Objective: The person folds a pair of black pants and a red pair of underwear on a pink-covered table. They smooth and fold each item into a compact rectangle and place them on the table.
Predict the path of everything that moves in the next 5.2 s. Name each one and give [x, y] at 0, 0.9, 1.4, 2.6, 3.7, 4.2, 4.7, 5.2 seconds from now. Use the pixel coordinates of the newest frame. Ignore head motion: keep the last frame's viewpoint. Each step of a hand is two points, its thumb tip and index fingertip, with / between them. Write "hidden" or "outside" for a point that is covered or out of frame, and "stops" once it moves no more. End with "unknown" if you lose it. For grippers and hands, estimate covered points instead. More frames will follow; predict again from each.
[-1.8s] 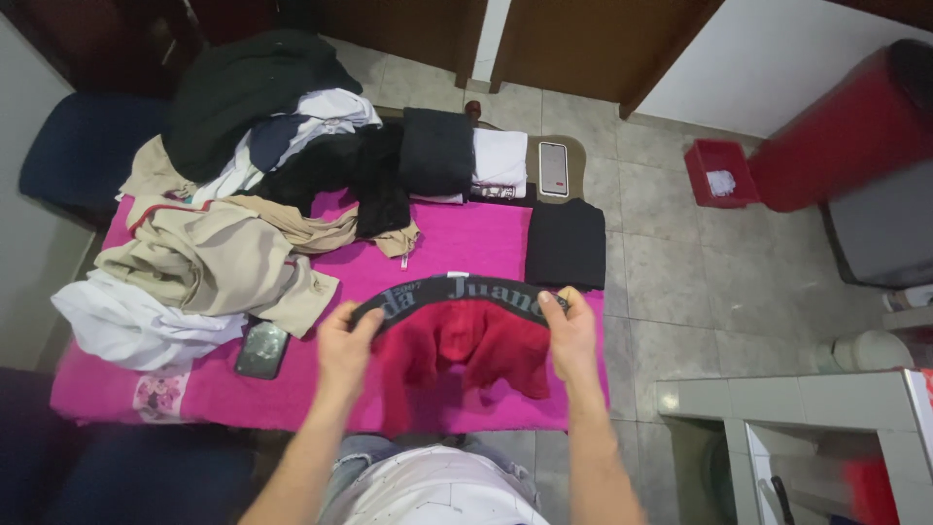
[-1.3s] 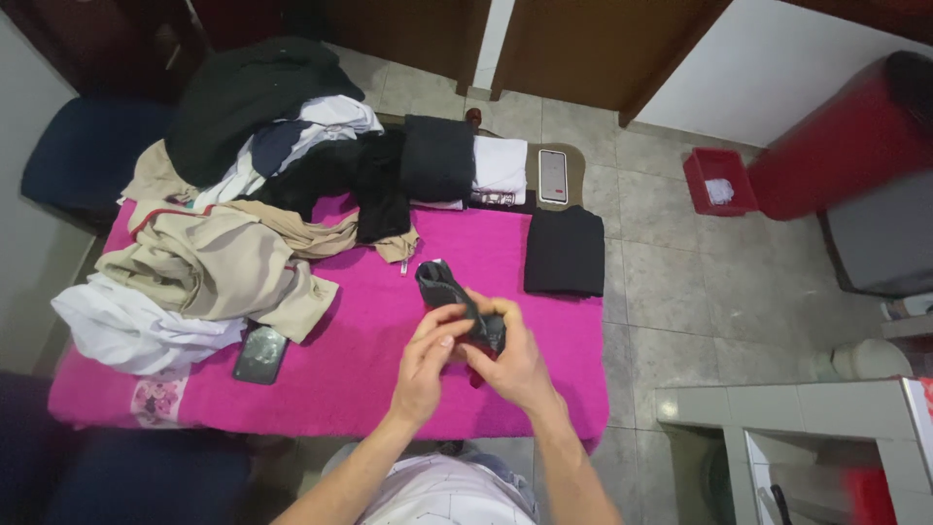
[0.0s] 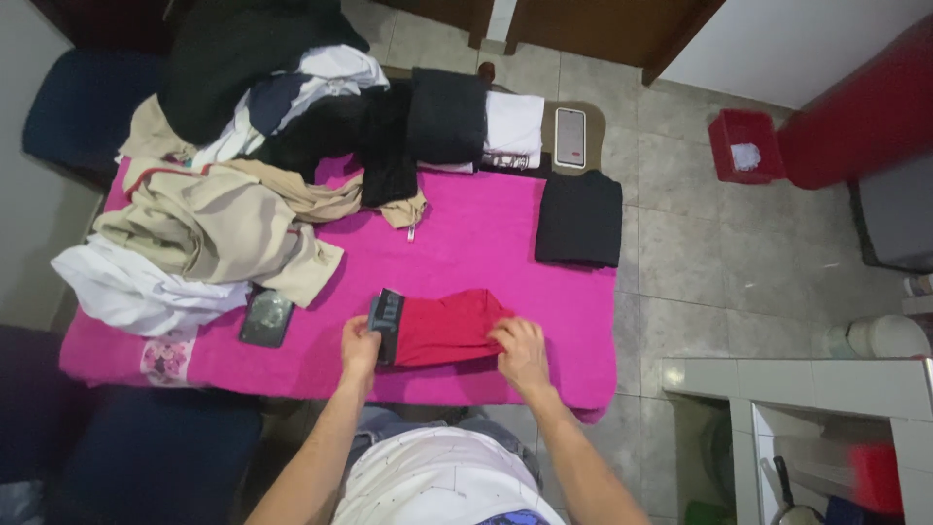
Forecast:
red underwear with dark waistband: [442, 328] [432, 335] [430, 331] [428, 321] [431, 323] [426, 307] stops
left hand: [377, 341]/[373, 319] [378, 302]/[367, 292] [369, 296]/[362, 292] [417, 337]/[407, 294] [381, 357]/[390, 339] [375, 321]/[376, 302] [387, 301]/[370, 273] [386, 301]/[378, 275]
right hand: [508, 352]/[493, 341] [486, 297]/[487, 299] [477, 293]/[485, 287] [433, 339]/[444, 304] [456, 375]/[460, 345] [481, 315]/[477, 304] [486, 283]/[488, 282] [460, 313]/[472, 289]

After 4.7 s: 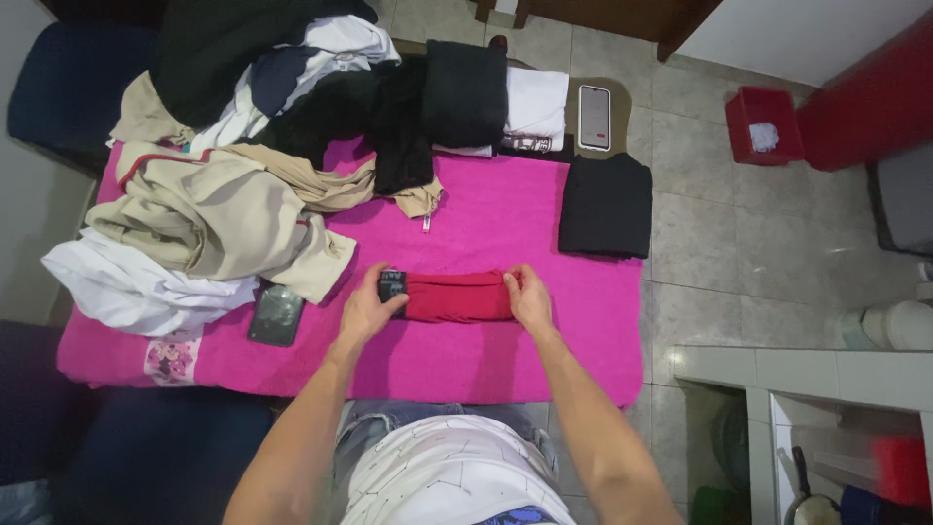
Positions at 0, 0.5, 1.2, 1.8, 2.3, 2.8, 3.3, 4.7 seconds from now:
left hand: [405, 296]/[386, 266] [405, 296]/[396, 269] [431, 287]/[428, 270] [406, 315]/[424, 271] [398, 318]/[417, 266] [397, 317]/[417, 266] [445, 300]/[446, 277] [438, 317]/[438, 280]
right hand: [509, 276]/[510, 275] [484, 309]/[496, 283] [490, 279]/[497, 271] [513, 311]/[493, 287] [445, 328]/[443, 283] [482, 298]/[493, 273] [496, 292]/[500, 282] [494, 296]/[511, 270]

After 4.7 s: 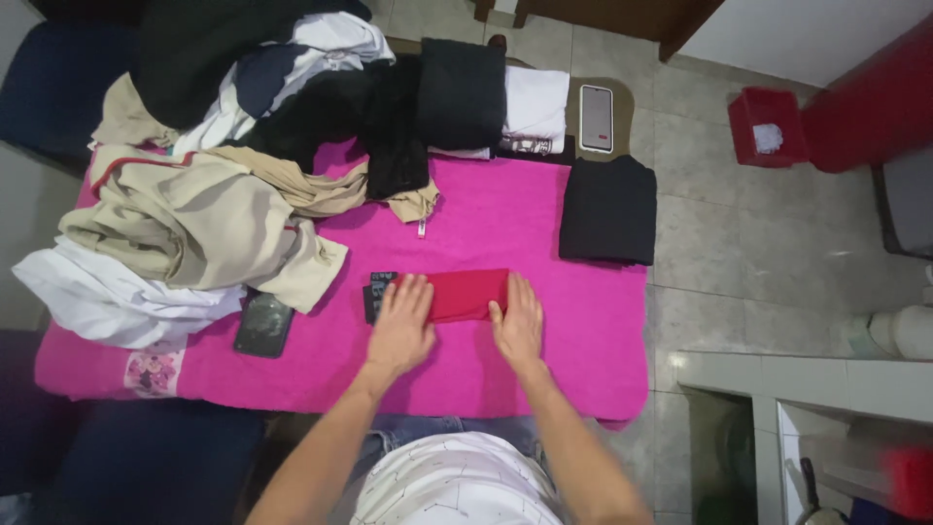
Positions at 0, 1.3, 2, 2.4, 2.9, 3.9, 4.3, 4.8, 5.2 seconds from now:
red underwear with dark waistband: [445, 295] [419, 298] [416, 303] [403, 299] [396, 309] [371, 307] [386, 313] [477, 325] [500, 318]
left hand: [432, 326]/[433, 287] [447, 301]/[446, 299] [462, 348]/[445, 298] [434, 315]/[403, 297] [400, 325]/[393, 304] [365, 305]/[356, 307] [387, 296]/[400, 291] [442, 298]/[456, 297] [470, 310]/[447, 287]
right hand: [492, 304]/[509, 276] [456, 300]/[462, 276] [448, 304]/[471, 272] [439, 299]/[439, 281] [407, 306]/[416, 292] [377, 292]/[390, 279] [404, 307]/[396, 273] [475, 287]/[479, 287] [492, 298]/[498, 289]

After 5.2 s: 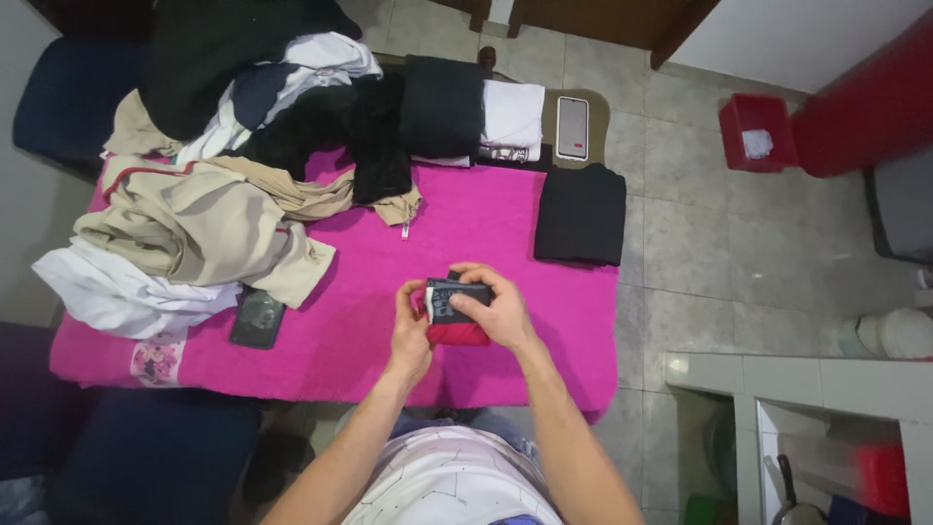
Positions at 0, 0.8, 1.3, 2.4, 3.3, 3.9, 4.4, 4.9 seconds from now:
red underwear with dark waistband: [456, 312] [473, 305] [478, 295] [575, 292] [580, 288] [585, 294] stops
left hand: [441, 307]/[420, 286] [465, 312]/[460, 327] [473, 281]/[450, 265] [537, 308]/[524, 313] [515, 313]/[511, 315] [449, 315]/[459, 309] [376, 294]/[383, 289] [313, 279]/[312, 272]
right hand: [453, 295]/[459, 287] [469, 270]/[481, 279] [484, 277]/[490, 264] [593, 269]/[599, 275] [573, 301]/[582, 275] [465, 326]/[459, 320] [393, 299]/[387, 292] [317, 260]/[322, 242]

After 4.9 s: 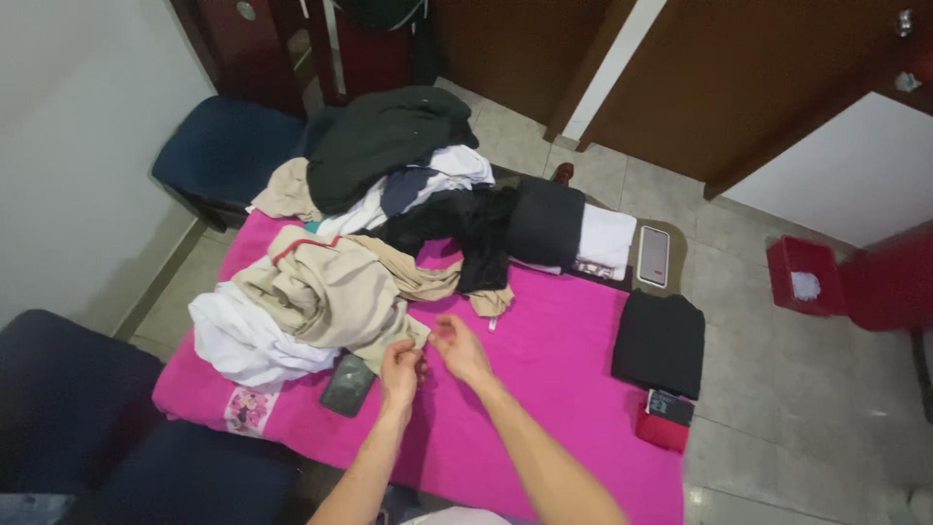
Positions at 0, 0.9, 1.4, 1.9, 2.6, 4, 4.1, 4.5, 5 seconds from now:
red underwear with dark waistband: [665, 420] [665, 420] [665, 420] [654, 412] [598, 341] [581, 291] stops
folded black pants: [659, 343] [659, 343] [659, 343] [659, 343] [659, 343] [658, 341] [660, 338] [665, 309] [660, 304]
left hand: [418, 354]/[415, 346] [491, 362]/[498, 365] [579, 405]/[579, 409] [651, 414]/[626, 412] [597, 343]/[584, 339] [654, 328]/[619, 317] [657, 330]/[621, 313] [657, 303]/[630, 284] [639, 310]/[623, 284]
right hand: [431, 340]/[436, 323] [515, 366]/[517, 357] [666, 421]/[651, 441] [649, 410]/[666, 426] [608, 340]/[608, 336] [678, 331]/[703, 331] [675, 331]/[702, 327] [685, 307]/[711, 300] [681, 305]/[704, 295]

